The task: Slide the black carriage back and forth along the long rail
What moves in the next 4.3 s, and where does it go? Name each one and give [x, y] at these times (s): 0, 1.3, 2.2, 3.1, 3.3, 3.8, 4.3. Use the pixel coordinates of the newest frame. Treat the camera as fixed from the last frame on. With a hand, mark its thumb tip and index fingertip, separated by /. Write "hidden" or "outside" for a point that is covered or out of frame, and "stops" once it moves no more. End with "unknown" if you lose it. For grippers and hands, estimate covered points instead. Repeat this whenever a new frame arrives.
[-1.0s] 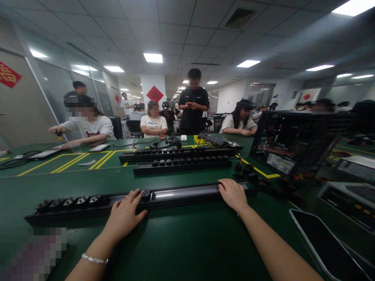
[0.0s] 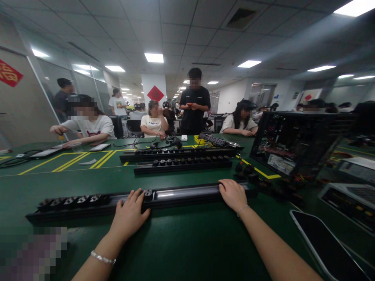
small black carriage: [149, 194] [154, 193] stops
left hand: [146, 208]/[145, 192] [150, 209]/[150, 192] stops
right hand: [221, 184]/[219, 182] [219, 183]/[218, 183] [216, 187]/[217, 182] [214, 197]/[215, 182] [214, 197]/[215, 182] unknown

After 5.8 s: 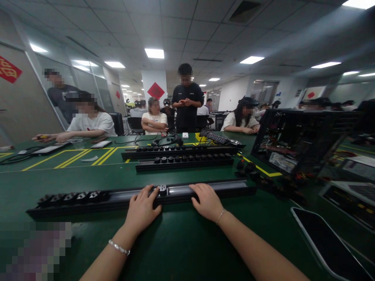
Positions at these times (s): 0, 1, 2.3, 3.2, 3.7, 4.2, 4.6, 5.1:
small black carriage: [163, 189] [164, 190] [170, 189] [172, 189] [174, 188] [176, 188] [178, 188] [179, 188]
right hand: [194, 197]/[190, 186] [171, 201]/[167, 196] [178, 201]/[173, 195] [183, 201]/[175, 194] [184, 201]/[177, 194] [187, 200]/[178, 194] [189, 200]/[180, 194] [193, 200]/[182, 193]

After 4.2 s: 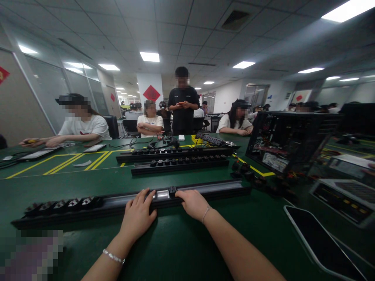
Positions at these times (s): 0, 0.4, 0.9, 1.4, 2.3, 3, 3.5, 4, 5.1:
small black carriage: [173, 191] [174, 191] [176, 191] [178, 191] [180, 190] [183, 190] [185, 189] [187, 189] [191, 189]
right hand: [184, 203]/[175, 197] [186, 202]/[177, 197] [190, 202]/[179, 196] [193, 201]/[181, 195] [194, 201]/[183, 195] [197, 201]/[186, 195] [200, 201]/[188, 194] [200, 200]/[189, 195] [202, 200]/[194, 195]

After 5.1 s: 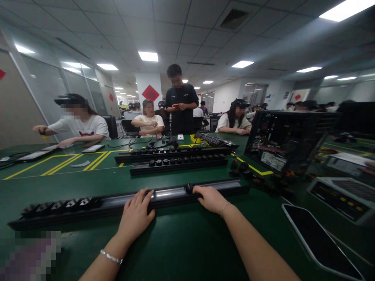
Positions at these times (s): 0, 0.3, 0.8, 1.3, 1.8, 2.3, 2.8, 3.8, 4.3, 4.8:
small black carriage: [189, 188] [189, 188] [190, 188] [192, 188] [193, 188] [194, 188] [196, 187] [199, 187] stops
right hand: [200, 199]/[192, 194] [201, 199]/[192, 194] [201, 198]/[193, 194] [202, 198]/[195, 195] [203, 198]/[196, 194] [204, 198]/[198, 194] [204, 198]/[199, 194] [207, 197]/[202, 194] stops

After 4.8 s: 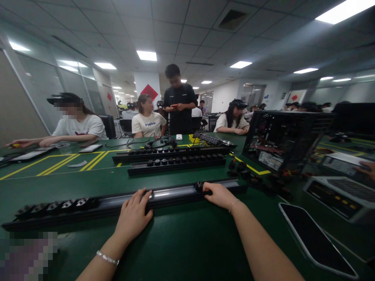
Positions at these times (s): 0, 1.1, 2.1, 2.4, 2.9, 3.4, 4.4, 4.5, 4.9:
small black carriage: [200, 187] [203, 186] [205, 184] [206, 183] [207, 183] [208, 183] [211, 182] stops
right hand: [207, 196]/[204, 194] [209, 195]/[207, 194] [200, 186]/[205, 179] [201, 186]/[205, 179] [202, 185]/[206, 179] [204, 185]/[206, 178] [206, 185]/[211, 179] stops

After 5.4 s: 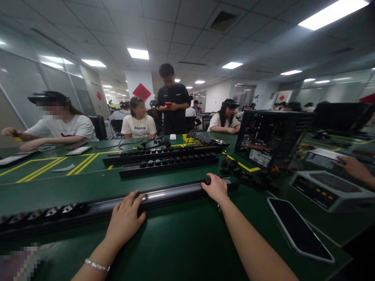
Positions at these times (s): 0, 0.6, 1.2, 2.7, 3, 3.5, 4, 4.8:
small black carriage: [207, 180] [209, 181] [211, 181] [216, 179] [217, 180] [219, 179] [221, 179] [223, 178]
right hand: [204, 183]/[207, 175] [205, 183]/[209, 175] [207, 182]/[212, 175] [213, 182]/[216, 174] [213, 182]/[218, 175] [215, 181]/[220, 174] [217, 180]/[220, 175] [219, 180]/[222, 174]

